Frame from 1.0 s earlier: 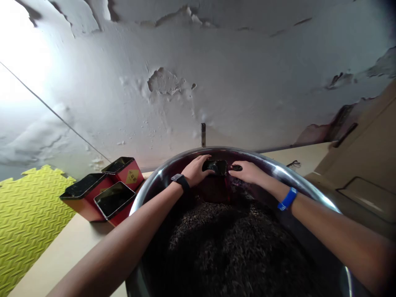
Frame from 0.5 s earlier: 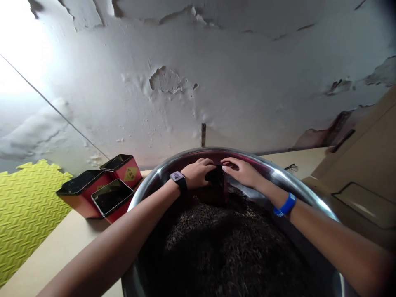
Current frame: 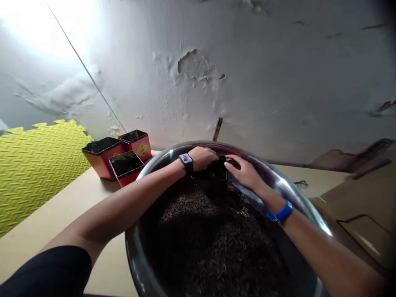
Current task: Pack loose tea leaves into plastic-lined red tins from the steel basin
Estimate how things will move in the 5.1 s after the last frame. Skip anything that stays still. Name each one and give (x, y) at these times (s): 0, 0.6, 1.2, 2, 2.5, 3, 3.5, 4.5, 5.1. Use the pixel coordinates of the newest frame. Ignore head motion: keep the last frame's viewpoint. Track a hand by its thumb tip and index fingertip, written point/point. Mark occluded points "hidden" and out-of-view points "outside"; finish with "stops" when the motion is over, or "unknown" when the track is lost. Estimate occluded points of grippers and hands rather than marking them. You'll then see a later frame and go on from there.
red rectangular tea tin: (214, 180) (218, 188) (218, 188) (218, 188) (213, 190) (217, 190) (220, 176) (224, 180) (222, 184)
black and gold tin lid: (216, 167) (226, 164) (196, 155) (189, 196) (178, 214) stops
left hand: (212, 162)/(216, 164) (219, 140)/(216, 142) (199, 142)/(199, 141) (209, 152)/(215, 160) (203, 187)/(211, 191) (213, 192)/(217, 191) (212, 163)/(219, 163) (219, 166)/(221, 162) (209, 164)/(211, 163)
right hand: (226, 164)/(224, 158) (255, 147)/(247, 147) (232, 160)/(229, 162) (232, 161)/(228, 164) (219, 190)/(215, 179) (225, 187)/(218, 179) (237, 171)/(229, 167) (237, 164)/(232, 163) (241, 169)/(237, 170)

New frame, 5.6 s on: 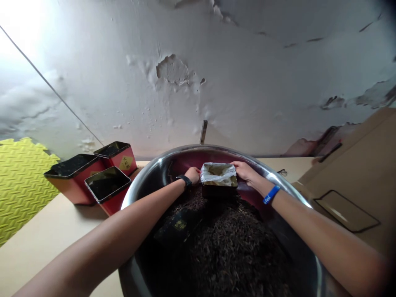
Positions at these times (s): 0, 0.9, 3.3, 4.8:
red rectangular tea tin: (219, 183) (219, 177) (213, 176) (217, 176)
clear plastic liner bag: (218, 174) (221, 163) hidden (219, 165)
left hand: (200, 175)/(202, 176) (210, 170)/(208, 169) (197, 165)/(199, 160) (200, 166)/(201, 163)
right hand: (232, 170)/(226, 170) (235, 169)/(235, 170) unknown

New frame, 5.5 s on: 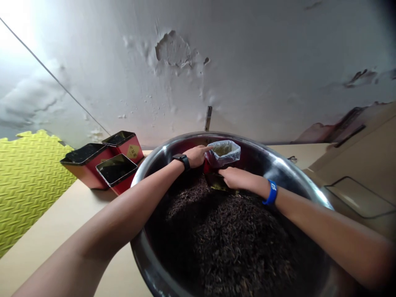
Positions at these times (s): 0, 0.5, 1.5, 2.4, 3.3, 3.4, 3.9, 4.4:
red rectangular tea tin: (221, 160) (221, 160) (218, 159) (215, 166) (217, 166) (218, 168) (225, 172) (225, 172)
black and gold tin lid: (217, 181) (216, 187) (213, 184) (229, 153) (226, 153) (228, 158) (227, 163) (236, 150)
clear plastic liner bag: (223, 152) (224, 152) (220, 152) (219, 157) (222, 157) (226, 160) (229, 168) (230, 168)
scoop of dark tea leaves: hidden hidden (205, 186) (223, 150) (221, 153) hidden hidden hidden
left hand: (207, 154)/(214, 146) (207, 154)/(214, 147) (201, 151)/(207, 152) (203, 152)/(209, 151) (207, 154)/(212, 154) (212, 156)/(218, 155) (213, 158)/(220, 157) (214, 158)/(218, 154)
right hand: (224, 180)/(220, 179) (218, 186)/(216, 187) (214, 183)/(213, 183) (238, 153)/(234, 149) (232, 150)/(227, 149) (229, 154)/(224, 155) (227, 165)/(225, 164) (251, 133)/(249, 136)

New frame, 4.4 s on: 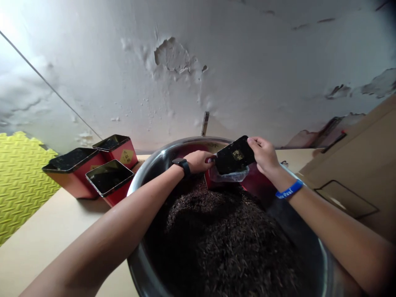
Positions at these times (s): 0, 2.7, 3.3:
red rectangular tea tin: (225, 178) (198, 135) (200, 136)
black and gold tin lid: (235, 156) hidden (210, 173)
clear plastic liner bag: (230, 174) (191, 133) (194, 133)
left hand: (214, 164)/(217, 159) (177, 143)/(180, 142) (179, 142)/(181, 141)

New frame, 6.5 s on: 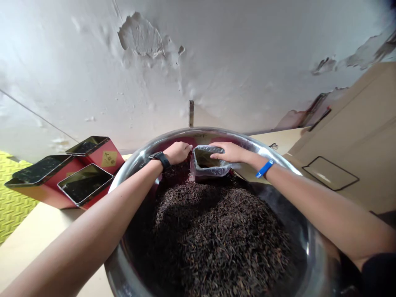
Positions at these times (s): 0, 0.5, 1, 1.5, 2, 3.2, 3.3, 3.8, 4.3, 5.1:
left hand: (192, 147)/(190, 155) (195, 200)/(189, 194) (195, 204)/(193, 195) (203, 190)/(201, 188) (209, 156)/(211, 149) (212, 164)/(216, 164) (216, 167)/(220, 166) (253, 250)/(261, 212) (248, 220)/(252, 208) (209, 165)/(211, 160)
right hand: (215, 151)/(209, 146) (218, 150)/(211, 151) (219, 155)/(208, 153) (216, 149)/(207, 151) (214, 153)/(208, 155) stops

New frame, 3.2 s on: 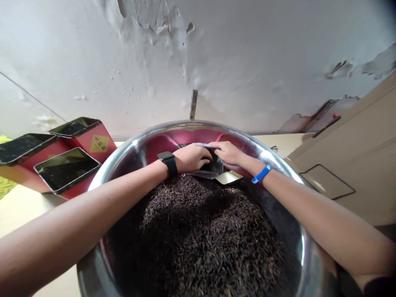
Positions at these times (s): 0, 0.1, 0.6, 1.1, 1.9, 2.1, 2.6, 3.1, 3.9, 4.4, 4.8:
red rectangular tea tin: (207, 165) (209, 166) (203, 163) (203, 163) (207, 166) (208, 166) (202, 163) (203, 163) (208, 165) (200, 158) (203, 168)
clear plastic liner bag: (208, 165) (209, 166) (203, 161) (203, 161) (208, 166) (209, 167) (203, 162) (203, 162) (208, 164) (198, 155) (203, 166)
left hand: (211, 162)/(214, 162) (215, 165)/(219, 164) (247, 259)/(258, 219) (244, 226)/(249, 214) (207, 162)/(209, 157) (218, 161)/(214, 163) (232, 245)/(240, 207) (232, 237)/(236, 215) (216, 175)/(220, 163) (230, 177)/(228, 174) (234, 244)/(235, 208)

